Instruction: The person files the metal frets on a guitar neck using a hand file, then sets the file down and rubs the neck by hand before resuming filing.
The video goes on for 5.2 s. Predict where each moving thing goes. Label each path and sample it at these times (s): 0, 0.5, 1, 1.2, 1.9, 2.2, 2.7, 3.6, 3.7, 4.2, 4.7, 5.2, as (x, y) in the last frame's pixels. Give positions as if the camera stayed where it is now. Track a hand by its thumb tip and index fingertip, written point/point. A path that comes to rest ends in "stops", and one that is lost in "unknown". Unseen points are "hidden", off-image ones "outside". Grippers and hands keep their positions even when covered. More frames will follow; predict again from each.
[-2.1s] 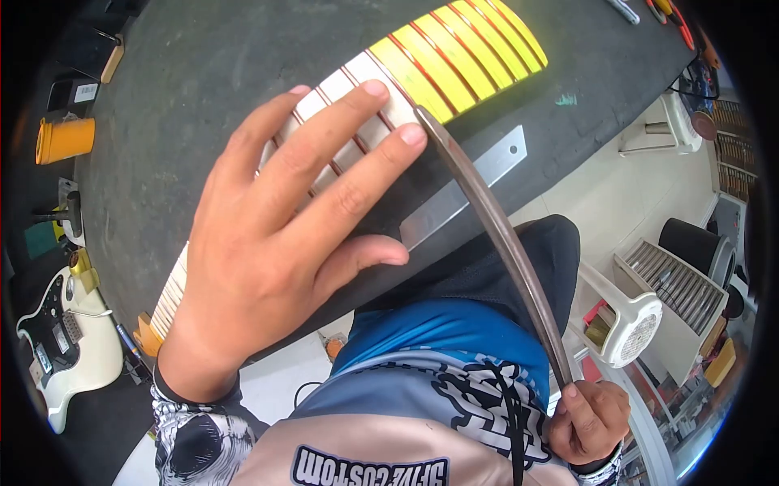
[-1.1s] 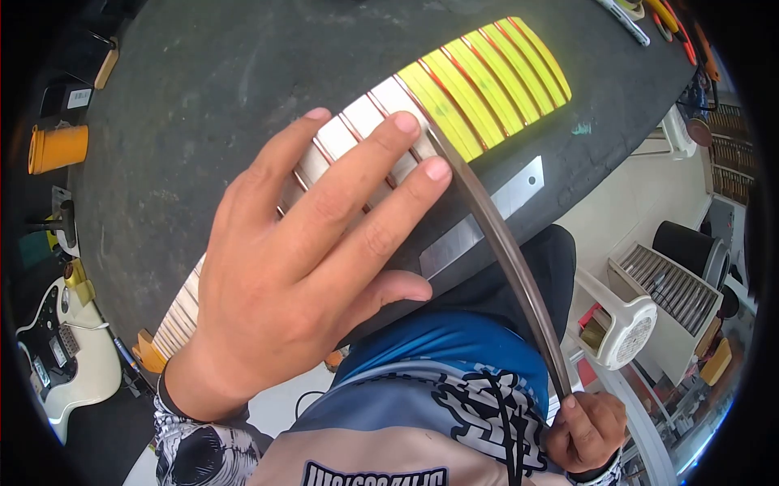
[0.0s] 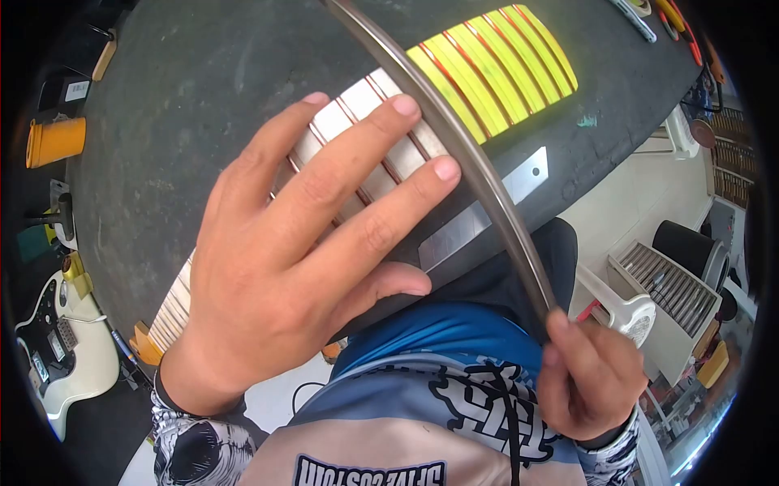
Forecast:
long metal hand file: (465, 152) (462, 144) (513, 248) (473, 169) (476, 170) (491, 192) (455, 136) (538, 220) (535, 228) (507, 246) (460, 143) (503, 223)
guitar neck with white and yellow tape: (335, 134) (333, 134) (339, 131) (338, 132) (330, 133) (327, 133) (335, 148) (353, 180) stops
right hand: (547, 361)/(556, 313) (558, 349)/(549, 304) (577, 415)/(575, 393) (567, 379)/(562, 343) (565, 386)/(561, 351) (572, 399)/(570, 369) (560, 363)/(551, 312) (580, 403)/(585, 384) (577, 407)/(583, 391) (575, 415)/(575, 398) (552, 341)/(543, 288) (576, 405)/(572, 380)

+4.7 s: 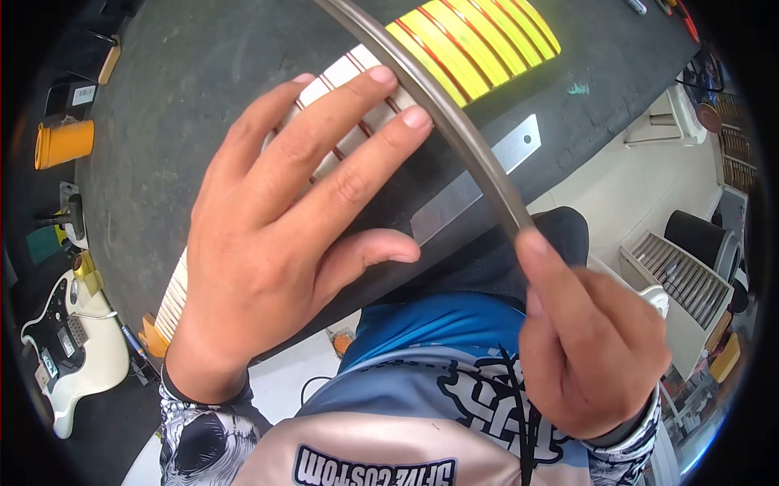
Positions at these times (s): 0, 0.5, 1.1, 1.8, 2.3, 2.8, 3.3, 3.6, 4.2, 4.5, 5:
long metal hand file: (444, 112) (503, 201) (502, 206) (465, 146) (534, 172) (520, 216) (509, 214) (441, 107) (449, 119) (526, 157) (527, 183)
guitar neck with white and yellow tape: (336, 151) (337, 153) (339, 148) (336, 148) (332, 153) (334, 154) (337, 153) (339, 148) (340, 149) (338, 150) (316, 151)
right hand: (556, 319)/(539, 254) (586, 394)/(580, 364) (582, 387)/(576, 363) (562, 336)/(555, 294) (591, 376)/(596, 351) (582, 396)/(584, 377) (579, 391)/(576, 367) (553, 285)/(525, 229) (556, 296)/(537, 248) (586, 335)/(588, 301) (573, 377)/(578, 347)

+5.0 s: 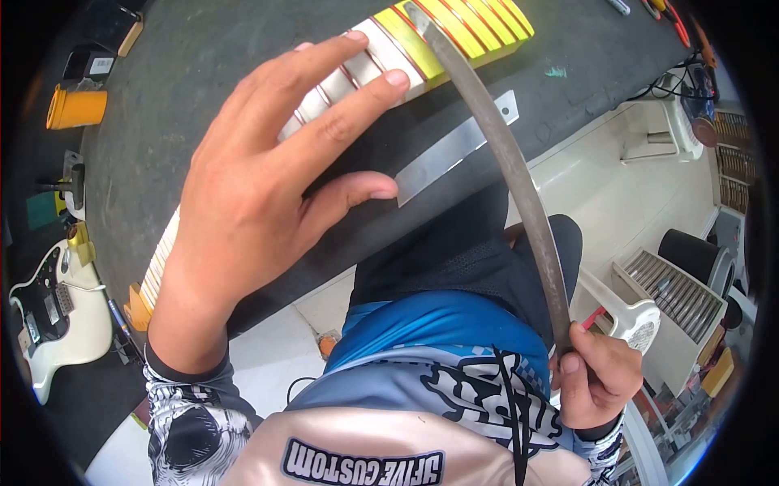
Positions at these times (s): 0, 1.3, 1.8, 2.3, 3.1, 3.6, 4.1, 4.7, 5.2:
long metal hand file: (511, 164) (496, 209) (483, 166) (487, 177) (511, 242) (465, 142) (433, 96) (428, 85) (463, 135)
guitar neck with white and yellow tape: (314, 103) (314, 91) (310, 91) (311, 90) (314, 93) (312, 84) (309, 80) (306, 82) (308, 90)
left hand: (368, 191)/(392, 83) (389, 212)/(388, 105) (392, 217)/(383, 98) (392, 215)/(378, 101) (391, 223)/(376, 105) (395, 227)/(379, 94) (392, 225)/(377, 90) (392, 224)/(376, 88) (392, 223)/(378, 95)
right hand: (561, 363)/(565, 328) (551, 378)/(554, 349) (556, 361)/(555, 317) (557, 371)/(556, 326) (552, 390)/(553, 356) (538, 343)/(536, 291) (511, 260)/(493, 178) (518, 241)/(494, 150) (544, 341)/(540, 285)

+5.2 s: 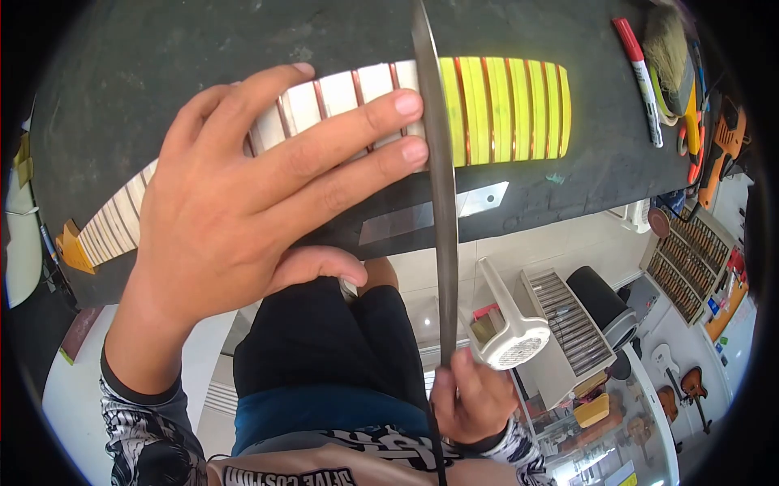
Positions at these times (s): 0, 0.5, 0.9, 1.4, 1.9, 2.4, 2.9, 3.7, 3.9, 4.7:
long metal hand file: (442, 176) (449, 271) (464, 131) (487, 229) (472, 215) (463, 214) (456, 228) (457, 234) (447, 126) (444, 111)
guitar neck with white and yellow tape: (314, 109) (308, 114) (309, 113) (345, 160) (341, 99) (344, 105) (343, 105) (348, 110) (350, 108) (361, 108)
left hand: (358, 280)/(389, 149) (358, 281)/(382, 152) (359, 279)/(387, 148) (390, 226)/(414, 91) (388, 137)/(411, 30) (387, 145)/(399, 27) (390, 149)/(404, 22) (395, 161)/(389, 13) (394, 161)/(388, 11) (394, 169)/(395, 14)
right hand: (443, 368)/(453, 343) (441, 393)/(450, 378) (454, 317)/(469, 264) (451, 391)/(463, 375) (450, 386)/(461, 370) (453, 384)/(462, 367) (451, 387)/(459, 371) (460, 387)/(470, 366) (463, 334)/(478, 287) (458, 324)/(470, 274)

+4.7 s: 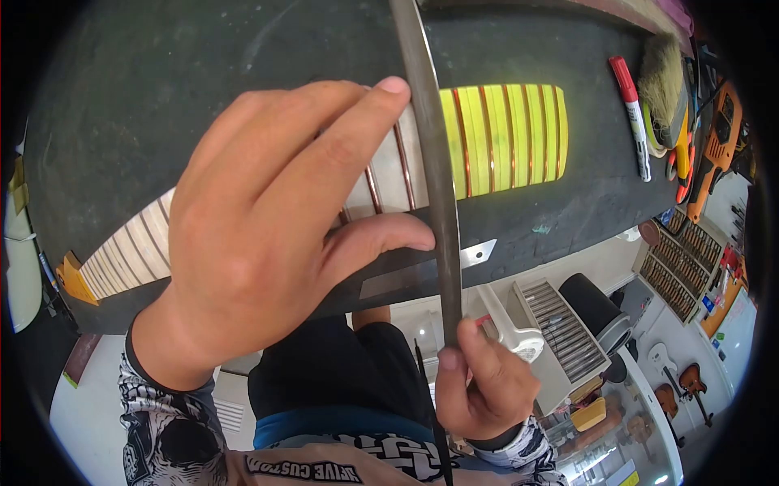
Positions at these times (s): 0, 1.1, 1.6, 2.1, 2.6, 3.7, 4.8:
long metal hand file: (438, 164) (435, 193) (432, 217) (432, 263) (429, 209) (646, 195) (645, 177)
guitar neck with white and yellow tape: (363, 194) (356, 191) (351, 189) (350, 187) (349, 185) (344, 171) (346, 192)
left hand: (392, 239)/(395, 92) (391, 230)/(400, 97) (386, 228)/(396, 98) (397, 231)/(411, 102) (397, 226)/(404, 97) (382, 204)/(403, 95) (388, 230)/(394, 114)
right hand: (451, 361)/(460, 324) (447, 367)/(458, 333) (449, 390)/(458, 370) (446, 406)/(458, 392) (448, 383)/(457, 362) (633, 198)/(617, 188) (630, 194)/(665, 168)

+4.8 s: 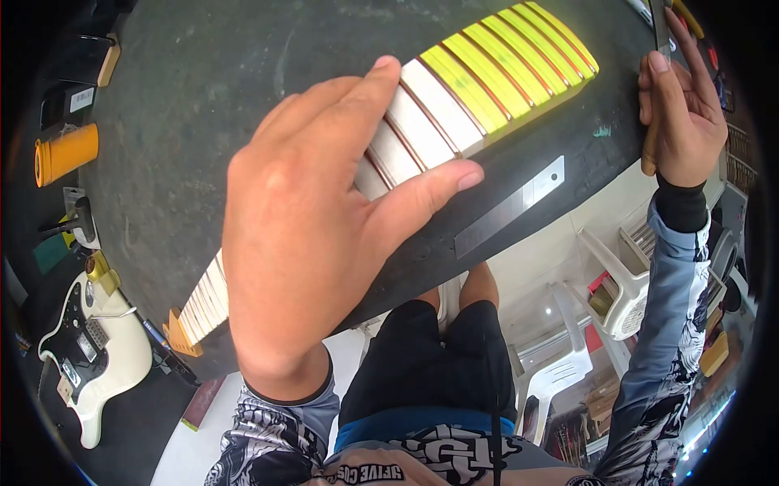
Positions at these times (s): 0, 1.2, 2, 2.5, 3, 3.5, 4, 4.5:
long metal hand file: (660, 36) (664, 33) (573, 159) (561, 182) (557, 188) (536, 141) (509, 141) (517, 147)
guitar neck with white and yellow tape: (387, 152) (397, 150) (391, 172) (406, 159) (411, 161) (420, 156) (402, 163) (398, 167)
left hand: (442, 175)/(393, 72) (450, 168)/(407, 74) (433, 171)/(393, 96) (435, 163)/(400, 96) (445, 159)/(412, 90) (434, 168)/(398, 95) (435, 161)/(410, 87) (429, 164)/(414, 84)
right hand: (657, 58)/(671, 19) (660, 68)/(666, 23) (574, 351)/(578, 333) (566, 362)/(564, 350) (561, 360)/(559, 346) (565, 331)/(561, 307) (554, 298)/(546, 249) (559, 328)/(557, 298)

